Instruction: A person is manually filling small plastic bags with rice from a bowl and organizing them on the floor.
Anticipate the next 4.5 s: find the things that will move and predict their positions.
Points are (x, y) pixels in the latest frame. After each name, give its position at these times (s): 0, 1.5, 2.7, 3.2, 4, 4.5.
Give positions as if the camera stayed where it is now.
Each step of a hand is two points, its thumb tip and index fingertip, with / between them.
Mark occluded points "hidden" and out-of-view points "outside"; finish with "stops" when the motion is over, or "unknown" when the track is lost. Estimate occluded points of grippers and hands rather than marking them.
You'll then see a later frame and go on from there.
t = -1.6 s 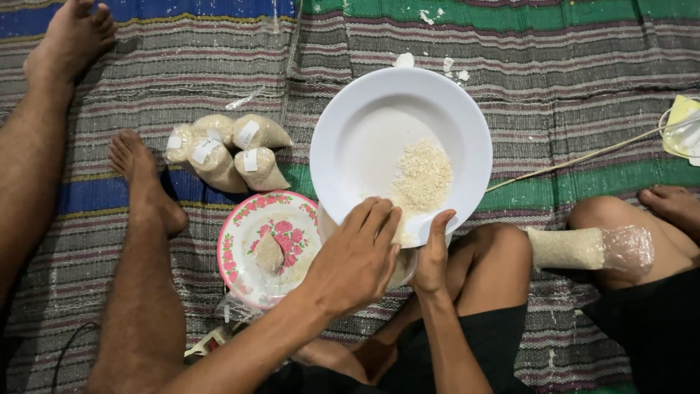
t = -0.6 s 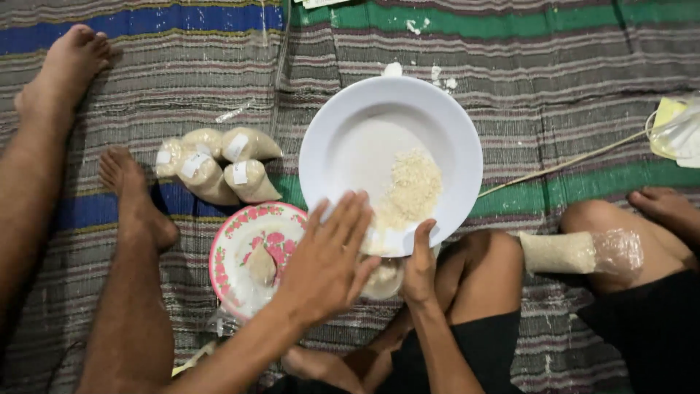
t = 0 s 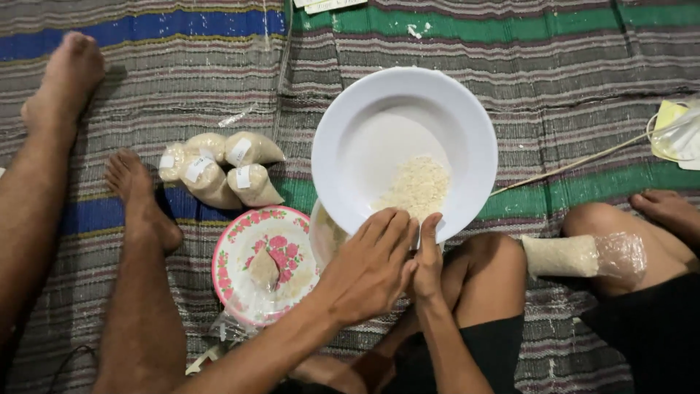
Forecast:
white plastic bowl: (405, 156) (387, 149) (383, 152) (380, 155) (378, 154) (377, 149)
left hand: (416, 260)/(413, 219) (388, 236)/(378, 198) (387, 239)/(380, 202) (406, 253)/(412, 215) (395, 253)/(397, 220) (405, 257)/(406, 225)
right hand: (437, 222)/(407, 215) (433, 198)/(407, 185) (432, 210)/(412, 190) (439, 204)/(401, 196) (439, 200)/(407, 188) (433, 205)/(407, 197)

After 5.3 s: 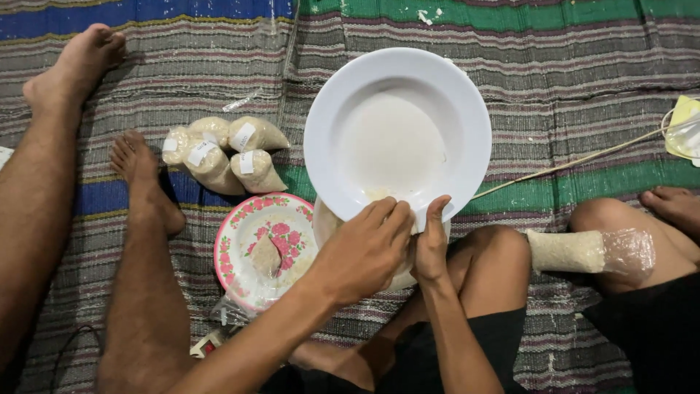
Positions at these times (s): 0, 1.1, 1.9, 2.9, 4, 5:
left hand: (402, 239)/(408, 214) (405, 242)/(408, 224) (409, 255)/(399, 207) (408, 279)/(391, 218) (406, 241)/(393, 189) (394, 276)/(404, 244)
right hand: (448, 197)/(412, 186) (451, 194)/(419, 188) (452, 196)/(425, 179) (451, 201)/(429, 178) stops

